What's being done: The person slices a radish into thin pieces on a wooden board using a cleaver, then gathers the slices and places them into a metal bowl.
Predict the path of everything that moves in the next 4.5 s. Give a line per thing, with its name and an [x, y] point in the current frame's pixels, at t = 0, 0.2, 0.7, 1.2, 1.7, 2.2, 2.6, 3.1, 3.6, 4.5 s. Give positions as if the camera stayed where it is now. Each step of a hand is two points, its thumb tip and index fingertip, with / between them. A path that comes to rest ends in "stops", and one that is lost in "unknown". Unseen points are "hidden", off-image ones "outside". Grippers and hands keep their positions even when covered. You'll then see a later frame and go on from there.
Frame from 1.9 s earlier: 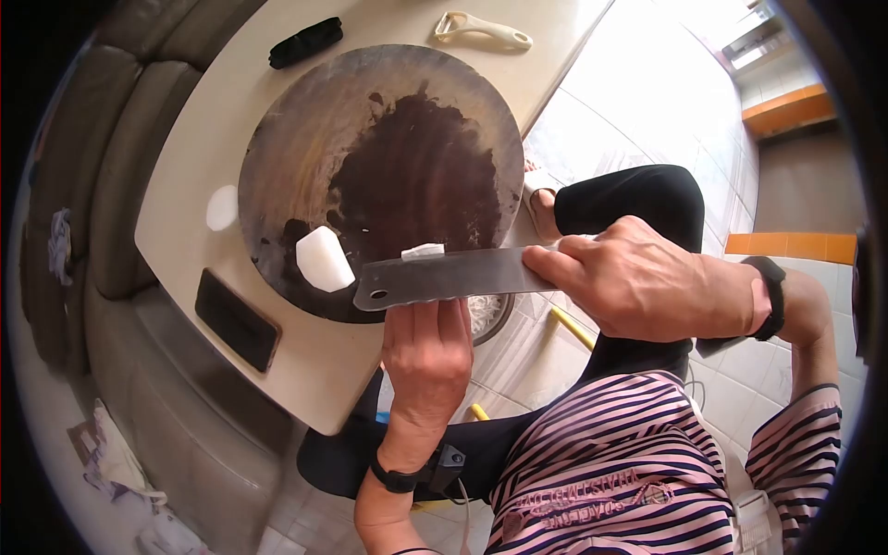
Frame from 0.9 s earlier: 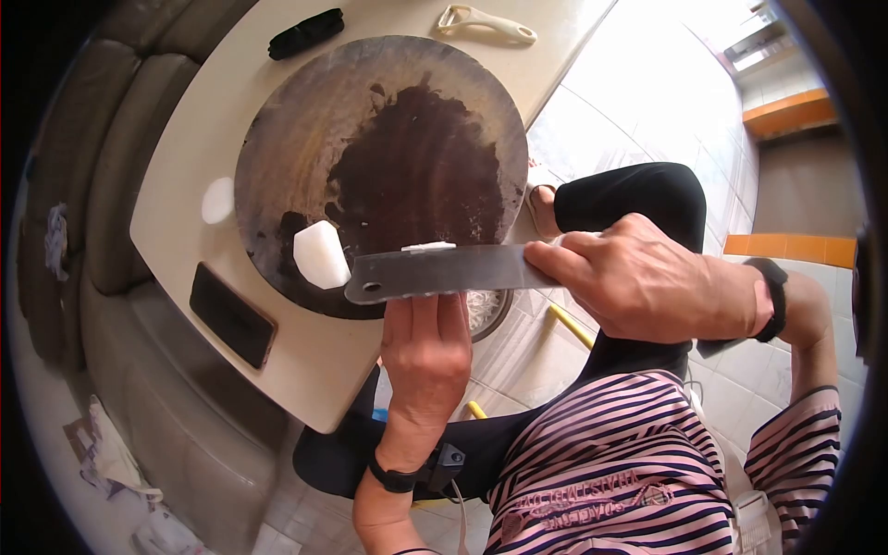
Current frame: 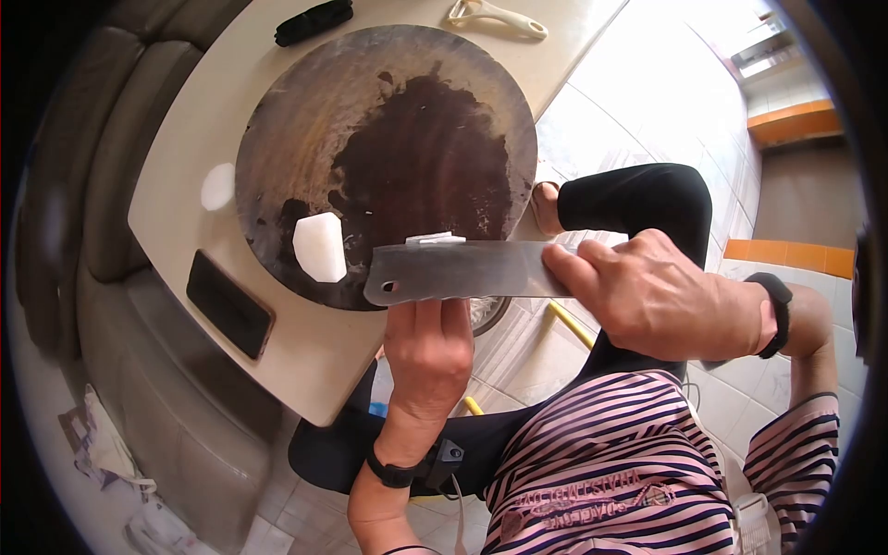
steel cleaver: [483, 269] [452, 261] [453, 264] [468, 272] [479, 272] [486, 268] [469, 261] [474, 262] [507, 221] [558, 280]
thin white radish strips: [434, 240] [418, 236] [420, 238] [421, 242] [428, 247] [431, 250] [429, 252] [432, 251] [433, 253] [462, 290]
left hand: [453, 288]/[447, 271] [454, 287]/[446, 271] [456, 287]/[448, 271] [451, 287]/[444, 274] [449, 289]/[442, 276] [451, 287]/[444, 274] [449, 289]/[443, 272] [449, 291]/[447, 272] [438, 276]/[418, 240] [458, 309]/[463, 297]
right hand: [591, 281]/[568, 248] [565, 271]/[546, 245] [569, 279]/[541, 252] [570, 282]/[551, 259] [578, 277]/[554, 252] [595, 264]/[584, 255] [585, 251]/[560, 245] [583, 241]/[565, 237] [592, 271]/[610, 286] [613, 320]/[618, 339]

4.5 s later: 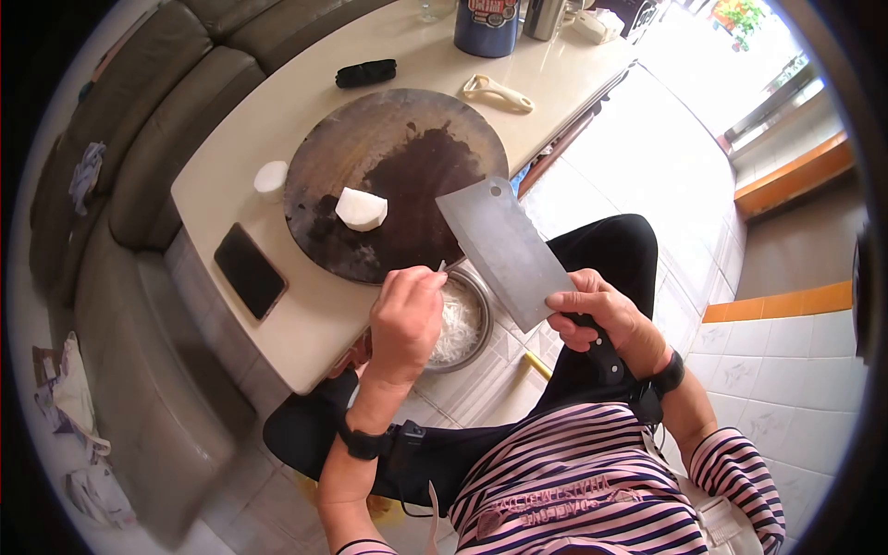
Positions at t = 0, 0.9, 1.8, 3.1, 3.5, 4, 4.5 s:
steel cleaver: [511, 264] [553, 283] [575, 257] [507, 233] [500, 230] [471, 250] [449, 246]
thin white radish strips: [441, 271] [459, 313] hidden hidden hidden hidden hidden
white radish chunk: [361, 210] [361, 210] [363, 209] [391, 251] [405, 243] stops
left hand: [437, 288]/[441, 274] [459, 320]/[458, 304] [384, 216]/[345, 180] [425, 263]/[388, 216] [416, 258]/[388, 226] [411, 242]/[394, 232] [408, 242]/[395, 237]
right hand: [554, 296]/[560, 316] [580, 315]/[590, 340] [601, 295]/[600, 315] [551, 281]/[555, 295] [543, 279]/[546, 283] [534, 296]/[529, 283] [530, 306]/[523, 288]

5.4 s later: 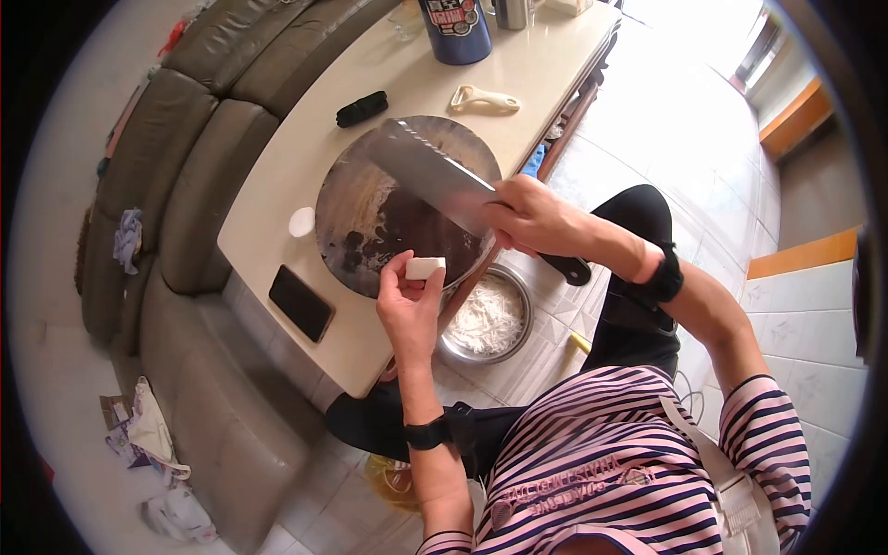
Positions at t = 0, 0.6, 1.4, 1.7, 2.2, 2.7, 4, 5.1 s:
steel cleaver: [444, 183] [514, 233] [506, 252] stops
white radish wedge: [441, 202] [449, 176] stops
left hand: [446, 268]/[414, 252] [451, 256]/[425, 240] [431, 267]/[410, 252] [429, 281]/[405, 266] [400, 278]/[389, 254] [438, 283]/[404, 255] [417, 273]/[419, 254] [451, 259]/[427, 243]
right hand: [484, 216]/[507, 236] [550, 263]/[567, 289] [546, 286]/[553, 292] [546, 286]/[553, 292] [545, 288]/[552, 293] [545, 289]/[551, 293] [545, 287]/[557, 289] [547, 281]/[553, 279]

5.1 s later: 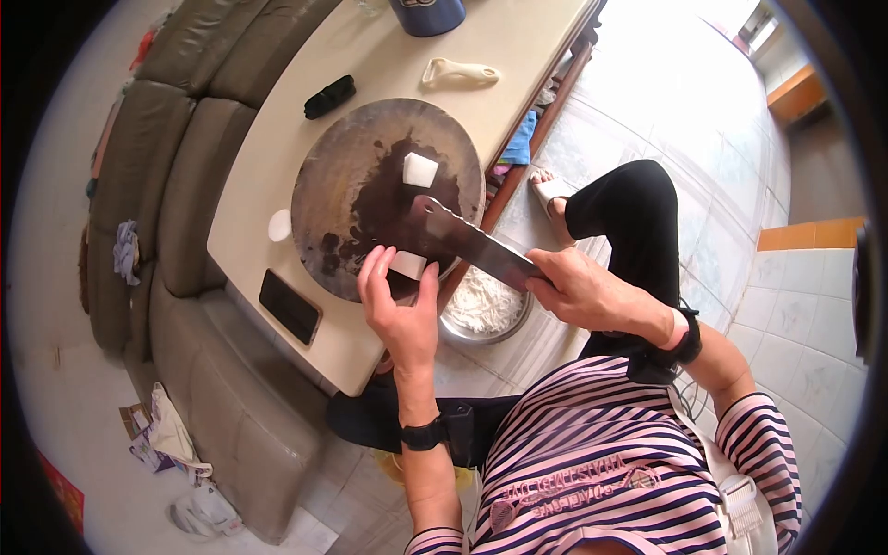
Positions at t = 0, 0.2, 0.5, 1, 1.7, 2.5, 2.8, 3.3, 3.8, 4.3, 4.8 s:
steel cleaver: [480, 248] [467, 247] [449, 257] [439, 274] [428, 262] [411, 264] [397, 247] [395, 237] [394, 240] [406, 266] [390, 246]
left hand: [424, 263]/[396, 250] [418, 273]/[404, 258] [413, 273]/[409, 259] [427, 279]/[406, 265] [421, 278]/[405, 270] [474, 292]/[464, 282] [456, 285]/[447, 272] [419, 273]/[409, 263] [418, 276]/[411, 267] [436, 292]/[413, 282] [436, 282]/[415, 277]
right hand: [530, 283]/[538, 280] [529, 283]/[535, 282] [524, 297]/[511, 278] [524, 319]/[511, 286] [511, 305]/[489, 268] [491, 310]/[472, 272] [457, 300]/[463, 271] [460, 279]/[454, 259] [476, 277]/[466, 259] [487, 312]/[471, 276] [453, 294]/[452, 267]

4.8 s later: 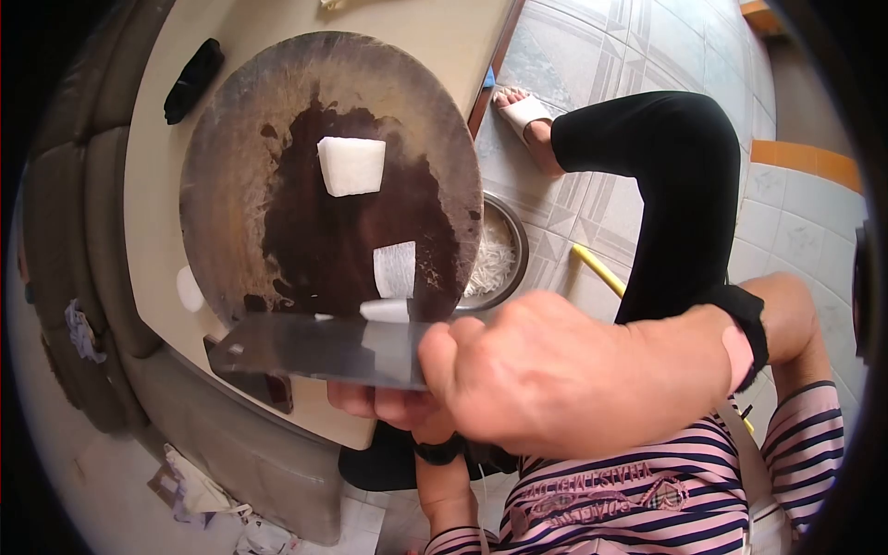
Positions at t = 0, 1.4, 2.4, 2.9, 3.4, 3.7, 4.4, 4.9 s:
steel cleaver: [347, 351] [377, 381] [323, 360] [352, 388] [379, 395] [354, 383] [351, 322] [389, 404]
white radish chunk: [384, 312] [380, 325] [382, 327] [383, 329] [381, 313] [385, 327] [381, 343] [379, 316]
left hand: [433, 347]/[398, 345] [428, 337]/[376, 342] [418, 358]/[387, 352] [416, 347]/[389, 351] [423, 334]/[384, 337] [436, 362]/[381, 361] [408, 354]/[386, 354] [417, 337]/[371, 339]
right hand: [483, 408]/[469, 366] [528, 422]/[513, 384] [447, 405]/[439, 379] [513, 415]/[499, 399] [525, 419]/[508, 389] [499, 421]/[488, 386] [485, 370]/[489, 348] [535, 434]/[525, 408]

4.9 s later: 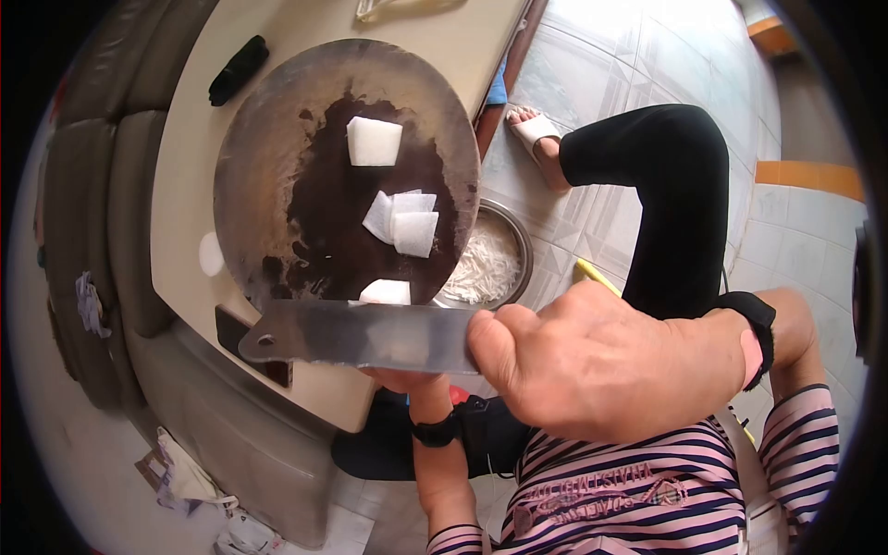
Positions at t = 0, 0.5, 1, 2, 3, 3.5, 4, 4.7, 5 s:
steel cleaver: [386, 336] [356, 323] [334, 297] [382, 269] [380, 323] [396, 309] [370, 292] [377, 281] [388, 314]
white radish chunk: [386, 294] [387, 300] [375, 285] [381, 291] [370, 286] stops
left hand: [419, 319]/[376, 314] [426, 318]/[381, 315] [422, 324]/[381, 319] [379, 297]/[350, 285] [387, 309]/[377, 286] [393, 311]/[374, 296] stops
right hand: [522, 382]/[511, 348] [484, 372]/[483, 337] [430, 368]/[411, 347] [505, 323]/[512, 308] [520, 354]/[501, 339] [526, 357]/[507, 318] [503, 344]/[483, 304] [504, 334]/[494, 312] [529, 362]/[516, 328]

